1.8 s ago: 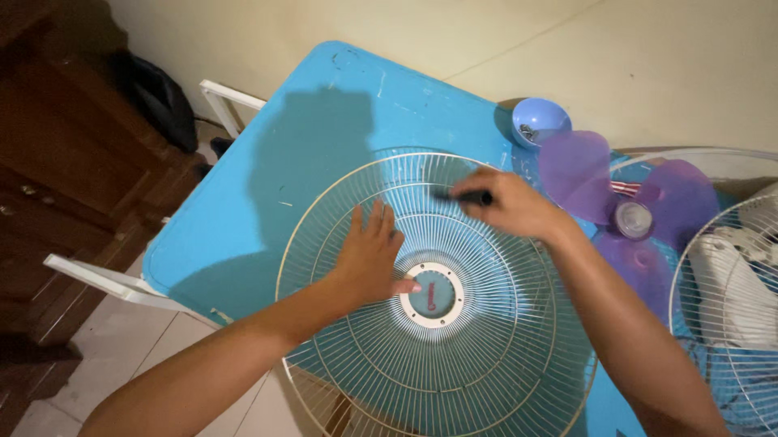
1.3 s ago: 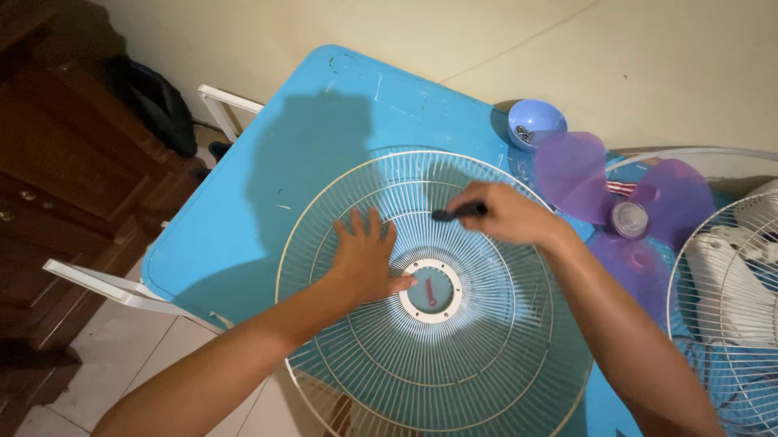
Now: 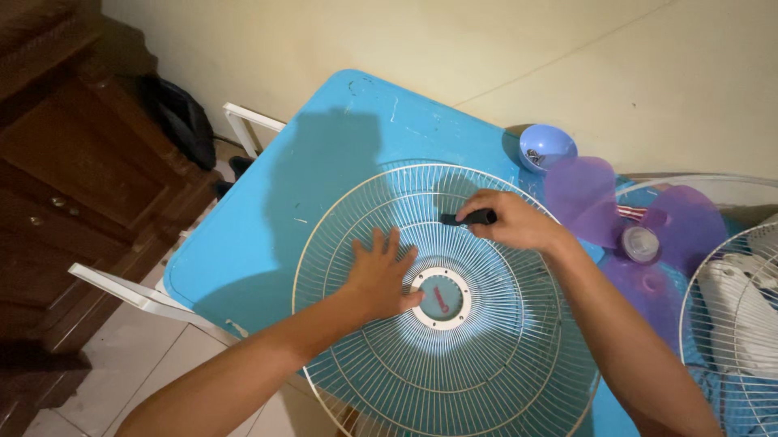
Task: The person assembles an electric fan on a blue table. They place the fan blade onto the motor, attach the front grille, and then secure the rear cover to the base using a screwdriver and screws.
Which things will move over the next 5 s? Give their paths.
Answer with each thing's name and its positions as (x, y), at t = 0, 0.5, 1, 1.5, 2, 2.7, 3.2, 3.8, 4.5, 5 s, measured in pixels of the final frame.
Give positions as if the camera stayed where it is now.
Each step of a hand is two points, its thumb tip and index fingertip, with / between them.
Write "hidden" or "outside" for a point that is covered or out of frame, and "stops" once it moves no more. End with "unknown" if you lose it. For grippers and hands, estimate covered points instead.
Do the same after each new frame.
black cleaning brush: (468, 218) (472, 198) (476, 198) (477, 236) (471, 233) (473, 185) (477, 184) (484, 202) (469, 217) (468, 247)
left hand: (419, 297)/(411, 247) (422, 298)/(409, 247) (431, 287)/(420, 234) (426, 281)/(407, 232) (426, 281)/(410, 232) (426, 282)/(406, 238) (426, 286)/(407, 236) (421, 288)/(412, 242) (422, 282)/(397, 245) (424, 284)/(418, 240)
right hand: (474, 233)/(458, 219) (473, 215)/(461, 196) (479, 214)/(468, 195) (481, 252)/(465, 241) (476, 248)/(460, 237) (475, 203)/(464, 184) (479, 204)/(468, 183) (484, 219)/(474, 201) (473, 233)/(462, 219) (471, 256)/(453, 252)

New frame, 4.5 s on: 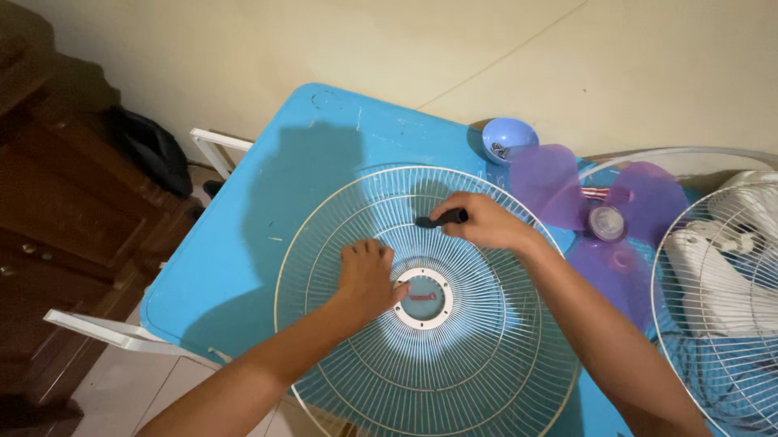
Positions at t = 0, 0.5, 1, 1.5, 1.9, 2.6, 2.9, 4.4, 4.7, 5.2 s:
black cleaning brush: (442, 218) (444, 249) (430, 203) (431, 194) (432, 214) (443, 227) (437, 222) (429, 207) (432, 217) (435, 213)
left hand: (405, 287)/(378, 252) (407, 289)/(398, 245) (410, 291)/(385, 254) (406, 290)/(388, 244) (405, 287)/(387, 242) (404, 281)/(379, 237) (406, 282)/(391, 235) (404, 276)/(383, 233) (403, 272)/(379, 232) (403, 275)/(390, 231)
right hand: (448, 234)/(436, 221) (448, 257)/(430, 255) (434, 217)/(419, 202) (438, 211)/(426, 196) (438, 226)/(425, 211) (450, 244)/(434, 229) (442, 237)/(425, 224) (438, 221)/(420, 211) (436, 230)/(422, 223) (442, 229)/(426, 219)

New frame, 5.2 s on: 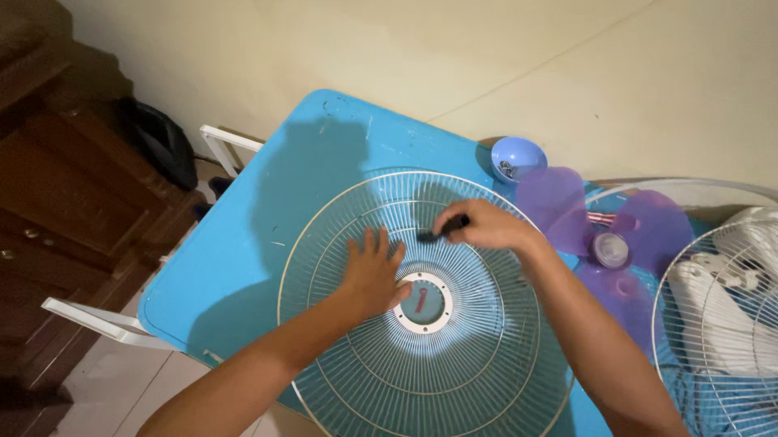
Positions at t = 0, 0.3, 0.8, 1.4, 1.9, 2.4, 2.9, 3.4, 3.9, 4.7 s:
white wire front grille with logo badge: (422, 302) (431, 299) (429, 294) (427, 296) (428, 297) (433, 290) (436, 294) (437, 292) (431, 289) (430, 290)
black cleaning brush: (445, 228) (443, 230) (440, 195) (438, 201) (439, 221) (437, 247) (420, 259) (454, 310) (497, 313) (477, 251)
left hand: (409, 287)/(398, 243) (413, 289)/(390, 249) (413, 289)/(394, 241) (414, 286)/(392, 242) (411, 286)/(383, 248) (402, 311)/(383, 248) (367, 317)/(384, 245) (367, 315)/(382, 247) (397, 325)/(393, 260) (394, 324)/(392, 263)
right hand: (451, 245)/(435, 234) (450, 238)/(434, 228) (440, 206)/(426, 193) (442, 216)/(429, 204) (444, 235)/(429, 224) (439, 263)/(428, 245) (422, 278)/(409, 261) (464, 327)/(443, 315) (503, 331)/(486, 313) (477, 265)/(469, 249)

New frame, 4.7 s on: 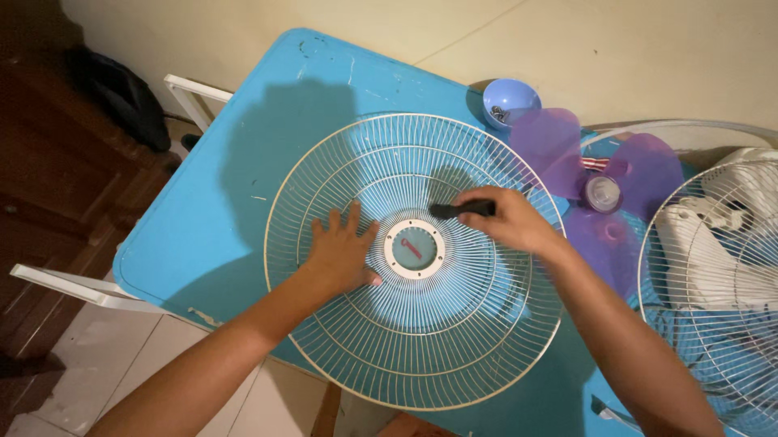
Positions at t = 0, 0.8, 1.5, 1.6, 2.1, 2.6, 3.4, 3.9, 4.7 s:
white wire front grille with logo badge: (415, 250) (420, 250) (415, 248) (415, 248) (416, 249) (416, 253) (414, 252) (408, 240) (331, 124)
black cleaning brush: (463, 209) (428, 225) (444, 237) (443, 252) (413, 255) (472, 266) (533, 280) (589, 353) (578, 341)
left hand: (378, 286)/(375, 223) (372, 283)/(362, 220) (368, 284)/(357, 221) (369, 285)/(357, 221) (368, 285)/(357, 222) (397, 419)/(403, 343) (391, 393)/(393, 378) (344, 363)/(351, 347) (150, 234)/(171, 202)
right hand: (464, 223)/(456, 206) (435, 241)/(421, 225) (442, 251)/(434, 235) (442, 267)/(433, 250) (423, 272)/(402, 254) (472, 281)/(464, 257) (520, 299)/(515, 275) (582, 392)/(574, 365) (576, 383)/(567, 352)

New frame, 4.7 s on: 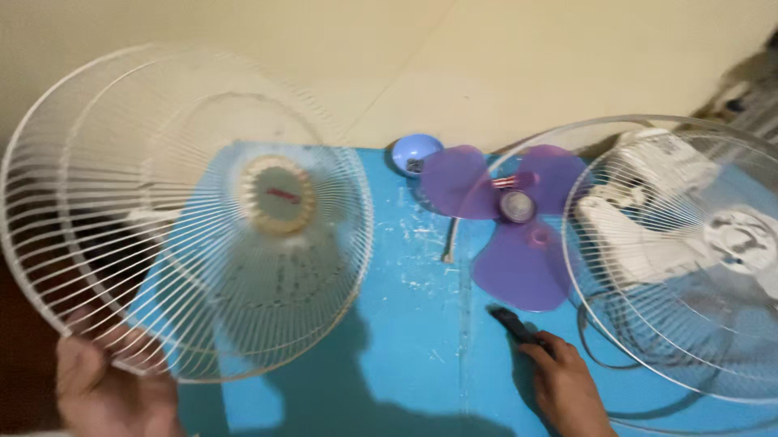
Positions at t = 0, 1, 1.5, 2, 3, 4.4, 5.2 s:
white wire front grille with logo badge: (231, 206) (258, 238) (262, 231) stops
thin grey grille rim ring: (632, 118) (632, 118) (632, 118) (632, 118) (723, 124) (398, 2) (268, 137)
left hand: (85, 339)/(104, 307) (170, 312)/(168, 307) (195, 282)/(173, 290) (456, 292)/(447, 258) (448, 251)/(411, 239) (173, 269)/(165, 249) (146, 344)/(130, 333)
right hand: (539, 373)/(521, 346) (743, 419)/outside (759, 422)/(716, 395) (770, 432)/(758, 417) outside (619, 341)/(634, 310) (380, 272)/(412, 235)

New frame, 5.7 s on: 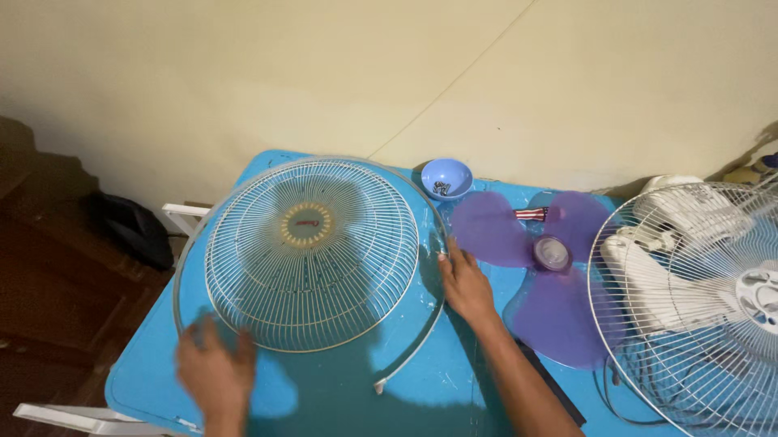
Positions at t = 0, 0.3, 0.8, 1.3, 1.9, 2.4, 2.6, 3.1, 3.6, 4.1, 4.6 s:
thin grey grille rim ring: (319, 158) (331, 155) (364, 160) stops
white wire rear grille with open hub: (733, 303) (733, 303) (733, 303) (691, 315) (614, 284) (700, 270) (524, 247) (361, 261) (320, 256) (328, 252) (328, 252)
purple three-blade fan propeller: (551, 254) (551, 254) (551, 254) (551, 254) (551, 254) (551, 254) (551, 254) (551, 254) (551, 254) (551, 254) (585, 267)
left hand: (245, 330)/(207, 312) (405, 310)/(397, 284) (610, 314)/(578, 273) (599, 319)/(550, 280) (539, 277)/(478, 258) (572, 258)/(514, 220) (411, 258)/(376, 239) (279, 281)/(242, 286) (249, 289)/(204, 291) (546, 313)/(533, 267) (592, 294)/(587, 256)
right hand: (441, 258)/(454, 236) (452, 272)/(462, 254) (758, 396)/outside (775, 431)/outside (721, 359)/(719, 363) outside (640, 351)/(654, 328) (453, 302)/(461, 300) (418, 300)/(436, 277) (604, 313)/(623, 292) (627, 337)/(641, 320)

